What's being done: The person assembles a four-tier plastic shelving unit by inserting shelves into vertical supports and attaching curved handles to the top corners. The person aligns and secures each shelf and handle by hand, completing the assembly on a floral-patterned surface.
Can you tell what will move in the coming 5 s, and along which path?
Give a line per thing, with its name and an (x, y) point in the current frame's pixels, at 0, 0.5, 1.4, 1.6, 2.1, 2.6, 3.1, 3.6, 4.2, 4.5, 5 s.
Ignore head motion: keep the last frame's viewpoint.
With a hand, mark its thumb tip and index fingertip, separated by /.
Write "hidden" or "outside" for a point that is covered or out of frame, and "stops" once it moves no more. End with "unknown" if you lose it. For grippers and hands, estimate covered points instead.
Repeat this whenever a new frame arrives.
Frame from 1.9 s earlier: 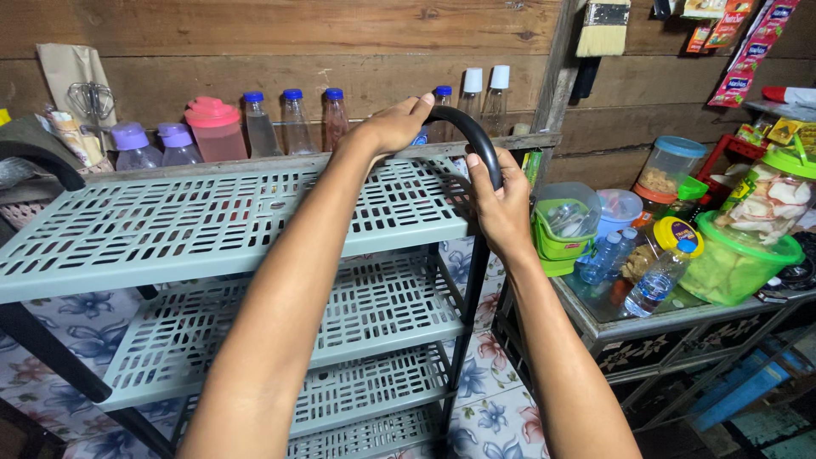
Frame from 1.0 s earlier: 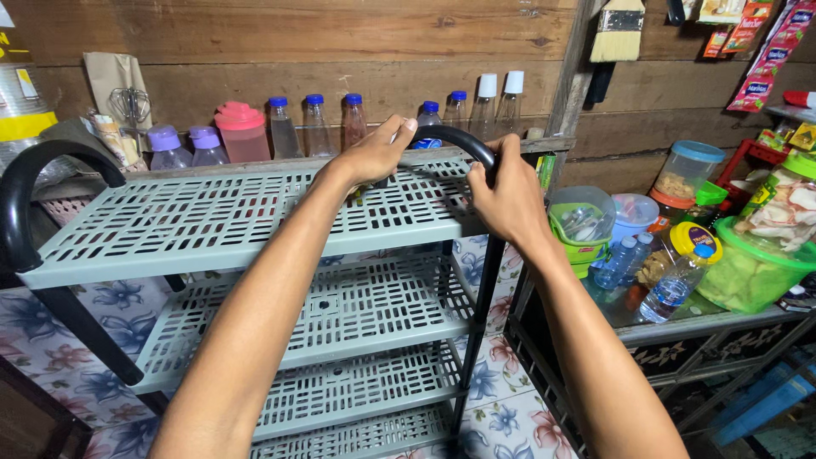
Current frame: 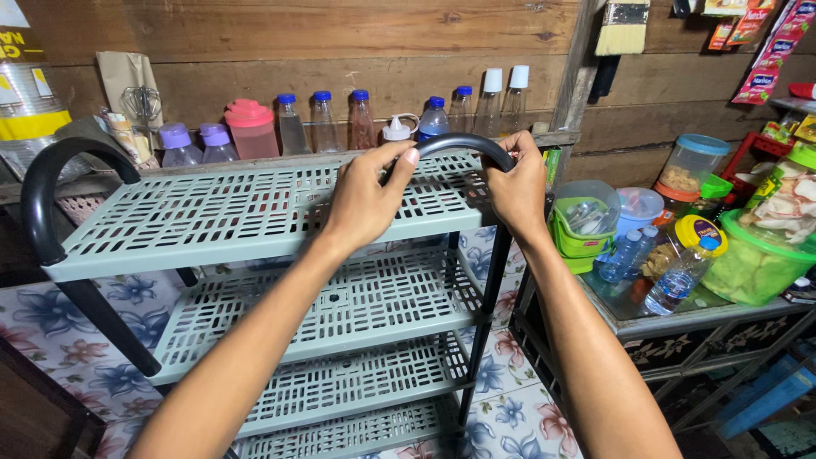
black curved handle: (454, 140) (463, 175) (592, 199) (610, 195) (636, 186) (648, 168) (642, 154) (617, 162) (566, 151) (543, 145) (523, 124)
left hand: (414, 152)/(415, 143) (448, 200)/(451, 171) (622, 248)/(598, 185) (639, 242)/(606, 194) (685, 218)/(660, 179) (692, 196)/(652, 161) (663, 163)/(652, 142) (646, 141)/(651, 131) (599, 132)/(610, 132) (593, 113)/(586, 128) (532, 91)/(516, 116)
right hand: (488, 158)/(497, 153) (485, 147)/(498, 158) (616, 208)/(587, 151) (573, 179)/(530, 147) (531, 152)/(520, 150) (514, 145)/(522, 159) (518, 146)/(522, 170) (515, 148)/(516, 170) (502, 169)/(502, 168) (510, 156)/(501, 163) (500, 150)/(499, 163)

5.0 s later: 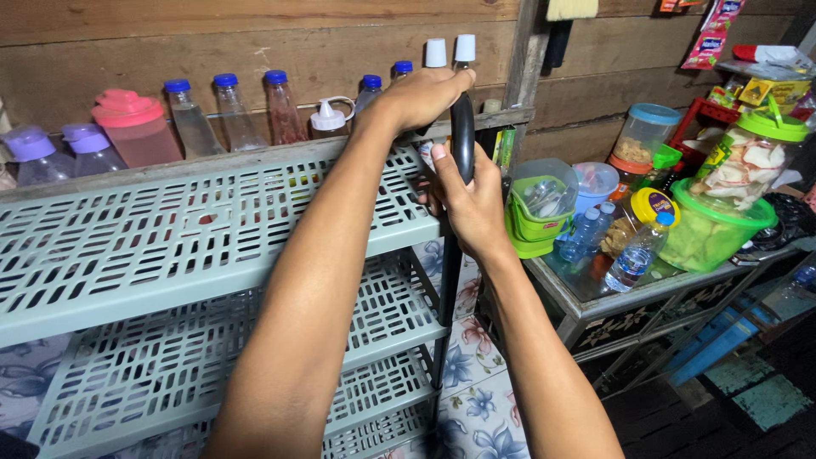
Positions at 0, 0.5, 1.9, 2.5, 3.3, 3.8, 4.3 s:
black curved handle: (462, 112) (430, 107) (376, 140) (370, 147) (423, 228) (486, 244) (561, 216)
left hand: (470, 73)/(455, 100) (423, 73)/(407, 81) (331, 159)/(331, 142) (336, 177)/(337, 149) (399, 256)/(410, 192) (476, 282)/(465, 203) (588, 273)/(534, 224)
right hand: (436, 147)/(436, 161) (431, 155)/(429, 164) (436, 165)/(429, 161) (415, 162)/(422, 157) (422, 147)/(435, 184) (441, 146)/(454, 172) (500, 175)/(472, 145)

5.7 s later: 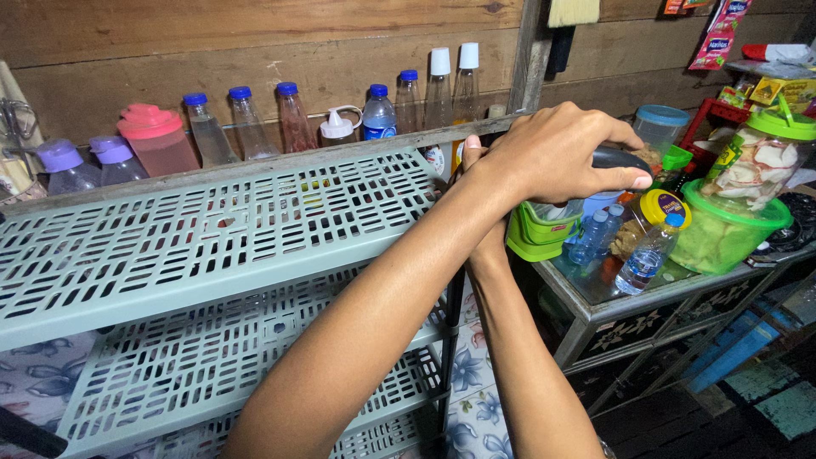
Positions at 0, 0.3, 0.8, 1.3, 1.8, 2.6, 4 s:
black curved handle: (607, 158) (609, 151) (611, 145) (617, 171) (623, 161) (513, 144) (475, 128)
left hand: (645, 185)/(635, 148) (644, 175)/(641, 133) (645, 162)/(657, 132) (644, 152)/(645, 168) (640, 141)/(644, 156) (559, 114)/(573, 118) (484, 99)/(482, 104)
right hand: (474, 151)/(467, 141) (471, 153)/(465, 145) (471, 156)/(464, 153) (467, 164)/(461, 176) (471, 159)/(465, 176) (461, 167)/(459, 177) (446, 147)/(451, 159)

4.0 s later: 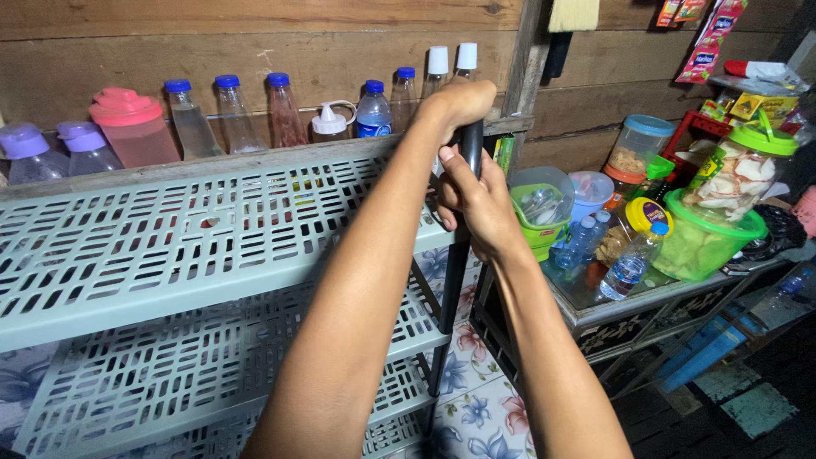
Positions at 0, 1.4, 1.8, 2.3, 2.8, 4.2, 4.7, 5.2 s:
black curved handle: (472, 131) (454, 123) (453, 122) (442, 125) (439, 121) hidden (439, 115) (435, 119)
left hand: (480, 101)/(478, 105) (453, 75)/(443, 108) (447, 81)/(439, 113) (433, 82)/(425, 96) (436, 88)/(415, 87) (491, 133)/(475, 124) (484, 203)/(477, 169) (477, 201)/(470, 191)
right hand: (444, 151)/(449, 164) (442, 152)/(448, 174) (442, 151)/(445, 170) (439, 84)/(429, 96) (441, 100)/(432, 128) (437, 60)/(411, 105) (433, 52)/(415, 119) (424, 66)/(414, 124)

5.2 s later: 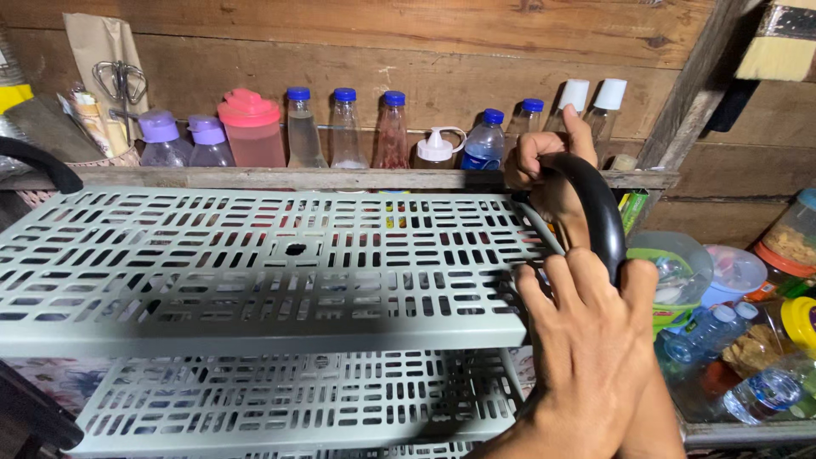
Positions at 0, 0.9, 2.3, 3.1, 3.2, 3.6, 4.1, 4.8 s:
black curved handle: (587, 181) (590, 170) (567, 150) (575, 183) stops
left hand: (627, 296)/(619, 281) (631, 297)/(627, 264) (196, 321)/(175, 265) (211, 378)/(186, 284) (247, 386)/(226, 292) (297, 385)/(286, 301) (273, 373)/(260, 303) (45, 364)/(40, 303)
right hand: (574, 111)/(543, 175) (579, 109)/(514, 155) (561, 150)/(555, 130) (442, 299)/(447, 257) (396, 316)/(402, 269) (296, 356)/(305, 297) (312, 364)/(315, 308) (508, 331)/(496, 294)

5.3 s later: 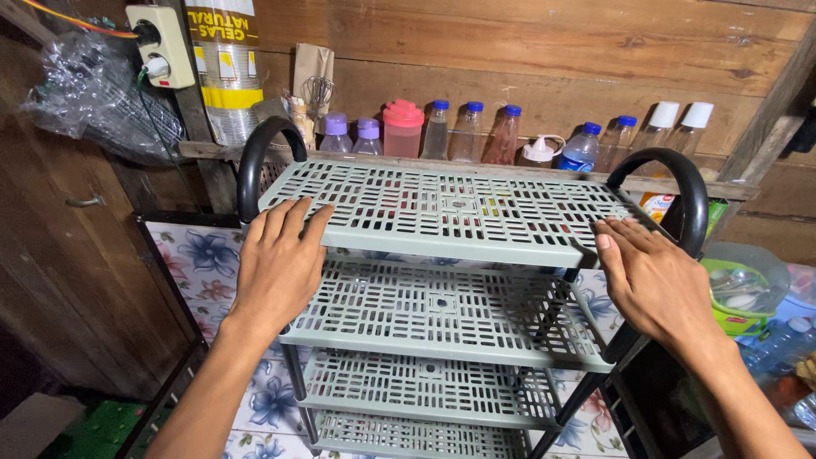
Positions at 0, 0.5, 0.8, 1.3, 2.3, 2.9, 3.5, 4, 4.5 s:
black curved handle: (677, 161) (677, 161) (677, 161) (677, 161) (677, 161) (672, 162) (667, 158) stops
left hand: (320, 246)/(325, 206) (356, 206)/(340, 185) (365, 172)/(351, 166) (366, 169)/(340, 156) (318, 114)/(291, 118) (328, 140)/(302, 132) (312, 126)/(300, 129) (281, 129)/(258, 107) (265, 127)/(260, 125)
right hand: (605, 241)/(604, 221) (600, 217)/(602, 214) (582, 186)/(590, 190) (576, 180)/(584, 180) (624, 105)/(612, 149) (623, 123)/(614, 166) (656, 137)/(669, 169) (674, 155)/(678, 136) (681, 165)/(684, 154)

